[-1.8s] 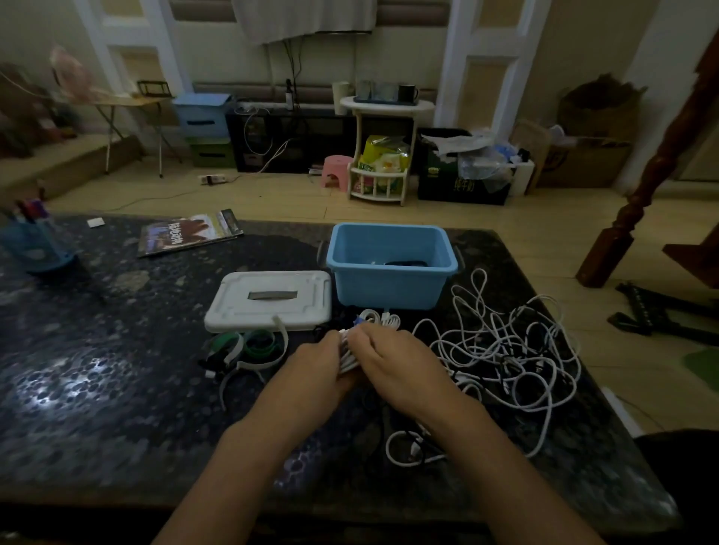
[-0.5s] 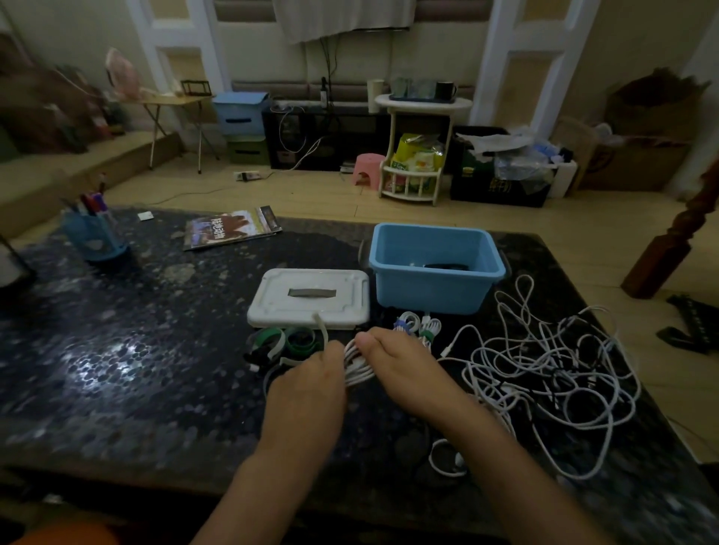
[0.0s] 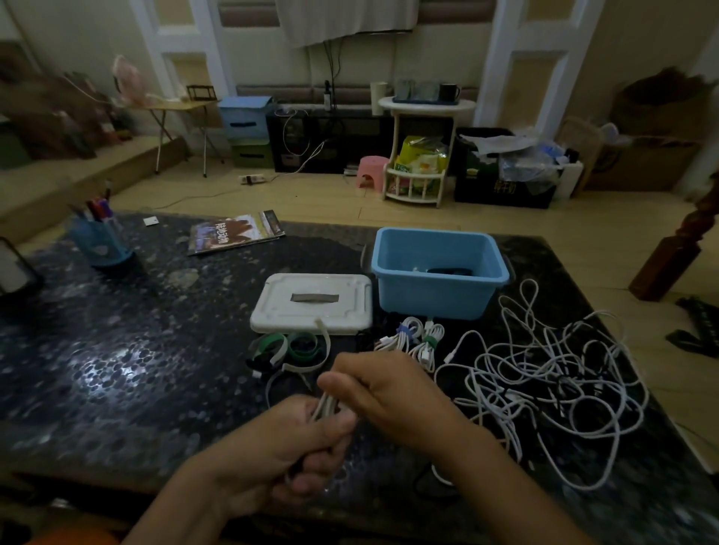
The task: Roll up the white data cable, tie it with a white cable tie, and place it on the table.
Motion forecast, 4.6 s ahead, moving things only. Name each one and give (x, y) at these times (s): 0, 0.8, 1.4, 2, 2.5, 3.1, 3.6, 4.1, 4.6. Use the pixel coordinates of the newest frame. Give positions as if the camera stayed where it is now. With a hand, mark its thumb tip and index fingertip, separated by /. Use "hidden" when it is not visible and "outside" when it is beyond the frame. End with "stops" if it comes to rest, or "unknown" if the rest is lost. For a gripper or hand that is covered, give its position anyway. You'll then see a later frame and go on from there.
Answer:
white data cable: (326, 407) (235, 351) (256, 326) (423, 349) (417, 334) (425, 370) (431, 392) (429, 389) (419, 398)
white cable tie: (326, 345) (321, 332) (314, 320) (406, 356) (416, 353) (417, 381) (426, 394) (422, 377) (416, 394)
left hand: (367, 416)/(337, 449) (248, 352)/(232, 385) (278, 321)/(280, 350) (442, 376)/(444, 394) (405, 312)/(420, 350) (438, 353)/(426, 372) (437, 353)/(423, 394) (435, 351)/(439, 373) (417, 361)/(410, 383)
right hand: (323, 375)/(342, 396) (315, 370)/(304, 354) (320, 328)/(312, 322) (414, 364)/(437, 351) (423, 365)/(427, 340) (422, 387)/(414, 384) (431, 345)/(415, 373) (427, 360)/(416, 344) (420, 368)/(410, 358)

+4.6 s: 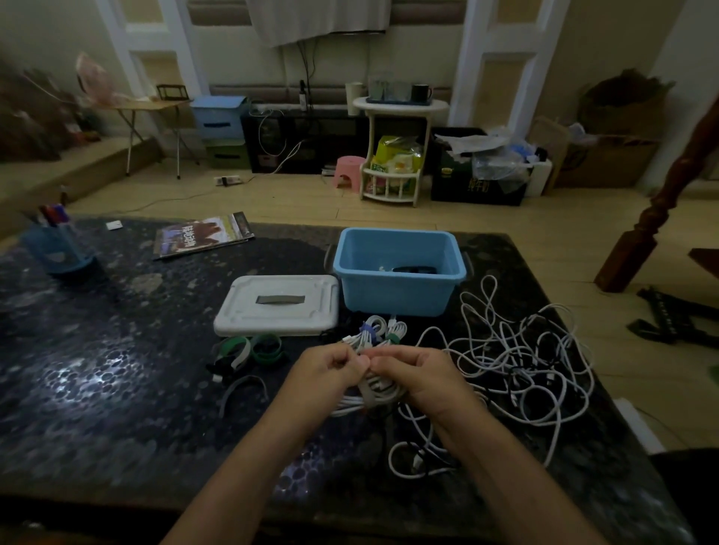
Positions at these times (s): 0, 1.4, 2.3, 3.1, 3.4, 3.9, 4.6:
white data cable: (368, 394) (361, 420) (345, 384) (345, 379) (343, 382) (359, 374) (363, 372)
white cable tie: (366, 391) (370, 413) (342, 375) (338, 369) (332, 367) (338, 331) (347, 337)
left hand: (367, 358)/(360, 380) (376, 401)/(384, 392) (356, 349)/(359, 366) (342, 338)/(346, 352) (340, 338)/(339, 353) (356, 347)/(351, 358) (358, 352)/(355, 360)
right hand: (370, 365)/(361, 356) (355, 374)/(352, 368) (337, 403)/(340, 363) (328, 395)/(340, 366) (322, 395)/(335, 367) (330, 384)/(344, 364) (333, 395)/(347, 375)

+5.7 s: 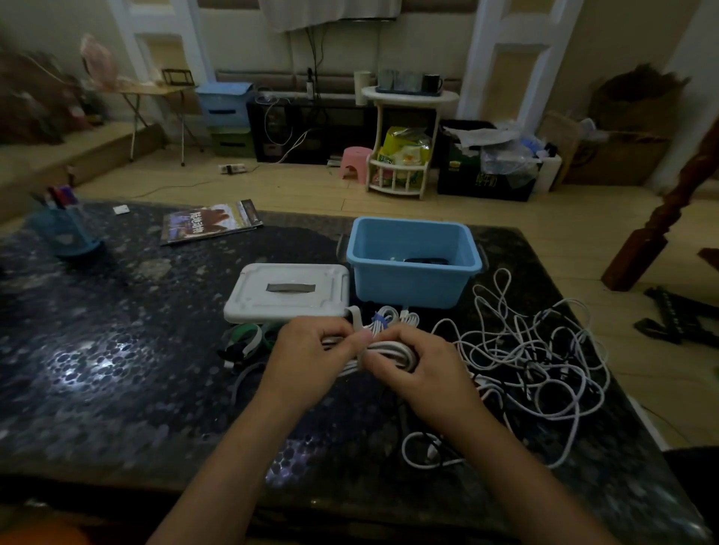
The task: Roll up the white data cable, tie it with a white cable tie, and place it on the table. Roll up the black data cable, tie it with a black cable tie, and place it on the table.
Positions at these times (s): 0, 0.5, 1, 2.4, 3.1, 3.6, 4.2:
white data cable: (376, 354) (391, 350) (390, 362) (381, 326) (392, 317) (383, 324) (372, 333)
white cable tie: (357, 326) (367, 339) (375, 354) hidden hidden hidden hidden
black data cable: hidden hidden hidden (389, 450) (389, 450) (389, 450) (381, 422)
left hand: (370, 331)/(365, 351) (374, 342)/(362, 356) (379, 354)/(373, 359) (367, 340)/(362, 357) (396, 303)/(384, 324) (402, 304)/(382, 316) (364, 402)/(373, 400)
right hand: (364, 356)/(368, 352) (371, 348)/(369, 359) (370, 353)/(376, 363) (373, 328)/(370, 350) (457, 311)/(445, 317) (452, 322)/(444, 325) (399, 360)/(396, 360)

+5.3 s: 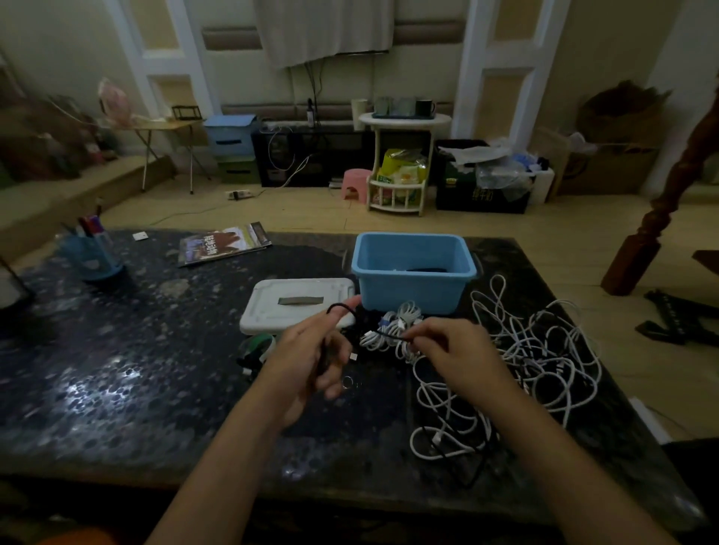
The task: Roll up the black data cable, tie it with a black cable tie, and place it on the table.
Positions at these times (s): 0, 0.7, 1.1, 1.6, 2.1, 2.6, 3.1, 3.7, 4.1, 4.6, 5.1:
black data cable: (365, 326) (325, 321) (289, 316) (366, 330) (388, 330) (369, 307) (323, 305) (304, 302) (309, 310) (319, 318) (328, 316)
left hand: (340, 312)/(362, 299) (323, 288)/(334, 316) (292, 282)/(301, 299) (414, 364)/(378, 336) (407, 330)/(405, 355) (361, 301)/(387, 326) (312, 286)/(342, 299) (316, 285)/(331, 290) (317, 286)/(325, 296) (325, 291)/(333, 314) (332, 303)/(340, 321)
right hand: (414, 337)/(400, 334) (350, 378)/(350, 392) (363, 388)/(361, 392) (393, 321)/(398, 348) (410, 309)/(412, 319) (402, 315)/(400, 346) (366, 358)/(366, 378) (382, 337)/(379, 365) (354, 370)/(350, 388) (355, 378)/(360, 395) (365, 373)/(362, 382)

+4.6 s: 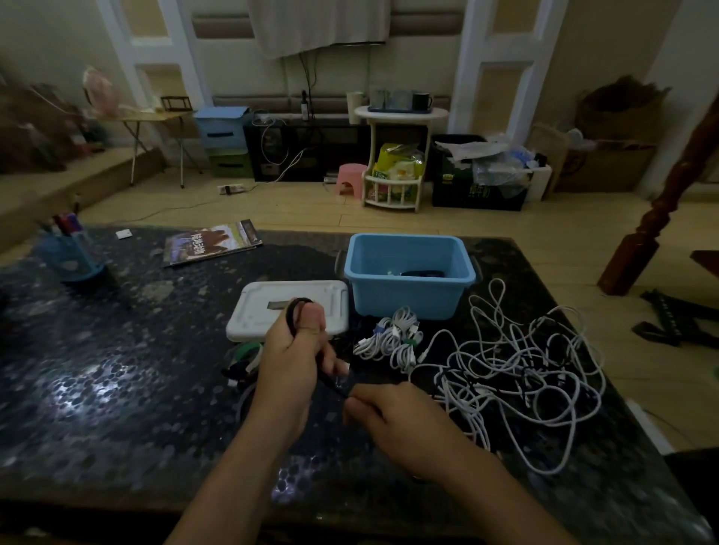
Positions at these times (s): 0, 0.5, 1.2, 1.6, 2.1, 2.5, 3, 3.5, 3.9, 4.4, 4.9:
black data cable: (307, 331) (317, 330) (372, 347) (380, 345) (341, 346) (330, 335) (352, 338) (349, 340) (319, 333) (328, 345) (344, 338)
left hand: (312, 304)/(322, 329) (321, 317)/(329, 336) (404, 350)/(397, 353) (395, 344)/(397, 372) (337, 309)/(370, 305) (329, 312)/(354, 330) (365, 320)/(385, 332) (366, 327)/(381, 338) (321, 310)/(336, 330) (337, 317)/(348, 331) (382, 338)/(350, 349)
right hand: (345, 398)/(350, 415) (356, 395)/(352, 407) (397, 315)/(390, 332) (424, 308)/(427, 334) (380, 352)/(391, 376) (363, 361)/(373, 384) (389, 332)/(395, 373) (368, 357)/(376, 386) (374, 370)/(370, 376) (346, 401)/(340, 398) (390, 343)/(386, 373)

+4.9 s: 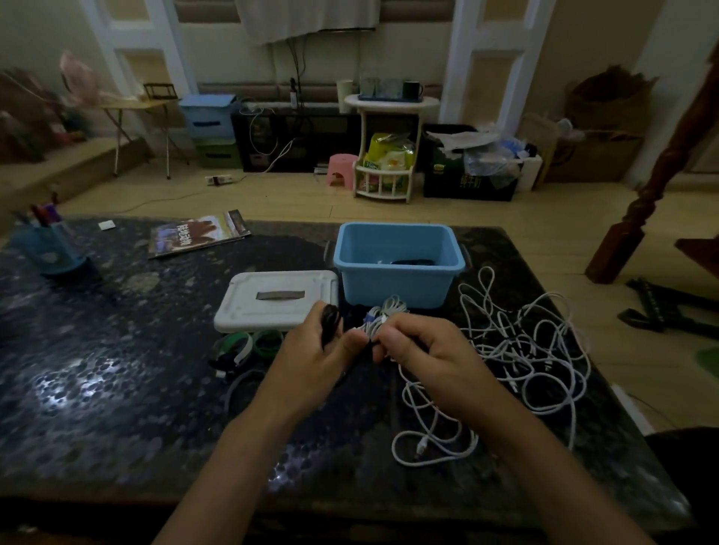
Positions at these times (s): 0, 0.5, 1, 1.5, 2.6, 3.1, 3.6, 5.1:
black data cable: (331, 325) (368, 339) (341, 326) (334, 322) (342, 318) (331, 321) (314, 318) (347, 322)
left hand: (369, 324)/(338, 336) (390, 338)/(401, 325) (348, 309)/(368, 332) (343, 314)/(364, 321) (348, 308)/(369, 318) (354, 300)/(368, 315) (313, 289)/(340, 308) (353, 324)/(353, 341)
right hand: (378, 329)/(373, 359) (383, 301)/(383, 323) (374, 323)/(371, 338) (363, 337)/(371, 365) (364, 328)/(374, 361) (362, 337)/(371, 365) (337, 379)/(349, 390) (390, 315)/(395, 334)

